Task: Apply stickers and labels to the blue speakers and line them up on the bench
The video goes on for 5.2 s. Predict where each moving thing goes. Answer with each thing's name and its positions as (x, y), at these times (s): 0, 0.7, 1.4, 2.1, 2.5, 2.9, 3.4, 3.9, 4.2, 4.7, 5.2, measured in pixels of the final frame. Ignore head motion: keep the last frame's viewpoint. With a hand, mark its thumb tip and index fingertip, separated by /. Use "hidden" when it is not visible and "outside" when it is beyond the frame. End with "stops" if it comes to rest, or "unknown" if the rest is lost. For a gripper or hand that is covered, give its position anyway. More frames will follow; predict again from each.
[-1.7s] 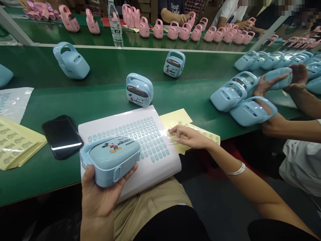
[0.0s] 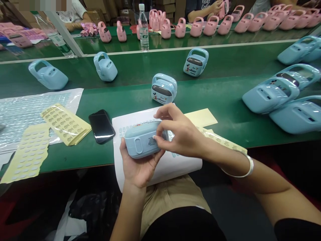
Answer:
blue Mickey speaker: (144, 139) (141, 141) (145, 140) (113, 73) (122, 70) (124, 68) stops
blue Mickey speaker: (164, 90) (164, 90) (164, 90) (164, 90) (164, 90) (161, 91) (151, 142) (130, 146) (142, 143) (152, 154) (152, 154)
yellow label sheet strip: (221, 141) (219, 146) (216, 146) (212, 143) stops
small clear printed label: (151, 141) (143, 144) (149, 144) hidden hidden hidden hidden hidden hidden hidden hidden
left hand: (125, 135)/(143, 126) (122, 140)/(132, 129) (125, 139)/(137, 128) (122, 128)/(122, 126) (126, 129)/(127, 127) (129, 128)/(128, 126) (119, 148)/(141, 124) (107, 156)/(130, 132) (118, 154)/(135, 132) (168, 172)/(141, 138) (167, 172)/(141, 140)
right hand: (156, 136)/(159, 141) (197, 132)/(201, 134) (198, 127)/(199, 124) (116, 63)/(114, 51) (116, 66)/(120, 62) (149, 89)/(150, 80) (137, 114)/(125, 114) (177, 156)/(175, 152) (175, 153)/(172, 152) (167, 164)/(167, 170) (166, 158)/(163, 165)

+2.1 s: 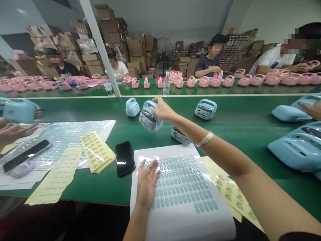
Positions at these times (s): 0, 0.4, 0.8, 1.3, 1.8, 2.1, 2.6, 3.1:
blue Mickey speaker: (150, 117) (153, 112) (157, 112) stops
blue Mickey speaker: (181, 135) (181, 135) (184, 132) (182, 188) (154, 186) (167, 185) (178, 201) (178, 201)
blue oval sticker: hidden hidden hidden hidden hidden hidden (193, 214) (189, 208)
left hand: (146, 162)/(145, 159) (150, 164)/(149, 160) (153, 163)/(151, 160) (150, 187)/(166, 162) (135, 193)/(153, 168) (147, 195)/(159, 169) (198, 235)/(166, 179) (198, 234)/(168, 181)
right hand: (152, 109)/(152, 101) (148, 108)/(151, 105) (173, 128)/(174, 120) (170, 156)/(158, 153) (203, 210)/(200, 204) (199, 205)/(196, 202) (202, 223)/(201, 231) (198, 213)/(193, 221)

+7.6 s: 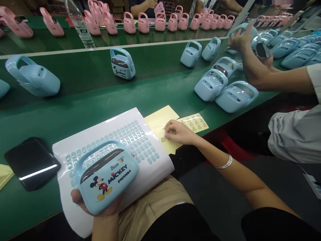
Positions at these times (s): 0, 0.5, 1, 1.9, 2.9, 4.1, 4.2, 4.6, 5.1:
blue Mickey speaker: (107, 178) (107, 177) (103, 179) hidden (125, 148) (93, 170) stops
yellow label sheet strip: (188, 127) (187, 126) (186, 127) (183, 128) (184, 132) (178, 132) (179, 133) stops
small clear printed label: hidden (164, 139) (163, 139) (165, 130) (128, 154) (100, 183) (101, 183) (100, 184) (102, 187)
left hand: (70, 192)/(93, 155) (69, 191)/(94, 155) (62, 192)/(90, 154) unknown
right hand: (165, 135)/(167, 136) (165, 139)/(168, 140) (165, 135)/(167, 138) (167, 141)/(170, 139) (132, 148)/(136, 150) (163, 143)/(159, 126) (163, 144)/(158, 128) (163, 147)/(161, 127) (160, 129)/(162, 131)

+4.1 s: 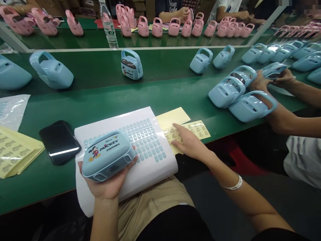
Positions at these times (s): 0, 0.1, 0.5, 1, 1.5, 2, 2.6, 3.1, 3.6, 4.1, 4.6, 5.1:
blue Mickey speaker: (108, 156) (108, 157) (108, 156) (108, 158) (126, 159) (69, 81) (72, 71) stops
blue Mickey speaker: (131, 66) (131, 66) (131, 66) (131, 66) (131, 66) (131, 66) (123, 71) (132, 163) (129, 167) (126, 170) (127, 175) (124, 175)
blue oval sticker: hidden hidden hidden hidden hidden hidden hidden hidden (156, 158) (153, 159) (135, 172) (131, 171)
left hand: (76, 162)/(105, 139) (76, 160)/(105, 138) (77, 160)/(102, 138) (76, 162)/(102, 141) (93, 158)/(124, 149) (110, 142)/(103, 133) (114, 141)/(110, 134) (105, 197)/(100, 156) unknown
right hand: (172, 141)/(170, 125) (172, 143)/(169, 127) (172, 145)/(172, 127) (171, 128)/(173, 131) (134, 131)/(132, 130) (65, 67)/(64, 64) (120, 61)/(116, 54) (112, 138)/(103, 135) (158, 163)/(155, 160) (154, 160)/(150, 157) (138, 173)/(133, 183) (134, 173)/(132, 180)

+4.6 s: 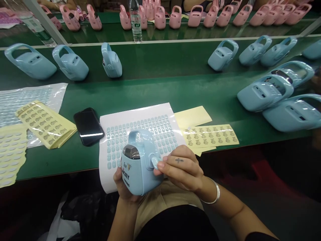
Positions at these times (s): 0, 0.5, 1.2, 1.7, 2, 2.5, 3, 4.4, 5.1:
blue Mickey speaker: (141, 164) (140, 164) (135, 162) (131, 158) (136, 161) (147, 169) (146, 167) (129, 151) (123, 146)
blue oval sticker: (155, 163) (152, 161) (145, 159) hidden hidden hidden hidden hidden hidden
left hand: (117, 166)/(130, 153) (117, 166)/(132, 154) (111, 165)/(126, 151) (125, 188)/(110, 154) unknown
right hand: (157, 164)/(153, 173) (154, 164)/(152, 170) (156, 163)/(146, 159) (166, 191)/(155, 147) (171, 173)/(146, 154) (145, 181)/(151, 183) unknown

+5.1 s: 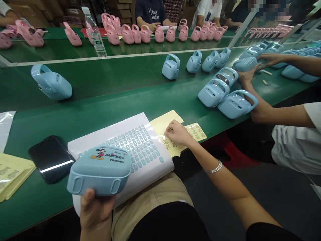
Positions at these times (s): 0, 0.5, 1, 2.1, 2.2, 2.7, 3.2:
blue Mickey speaker: (100, 171) (103, 169) (108, 163) (121, 152) (121, 152) (107, 151) (86, 123)
small clear printed label: hidden hidden (166, 134) (126, 159) (127, 158) hidden hidden
left hand: (89, 183)/(77, 158) (97, 182)/(76, 157) (91, 177)/(87, 148) (120, 165)/(101, 143) (128, 155)/(102, 143) (106, 155)/(99, 140) (114, 133)/(54, 109)
right hand: (165, 132)/(167, 135) (165, 134)/(168, 135) (166, 139)/(170, 138) (131, 154)/(135, 157) (132, 155)/(136, 159) (169, 136)/(173, 137) (168, 140)/(170, 142)

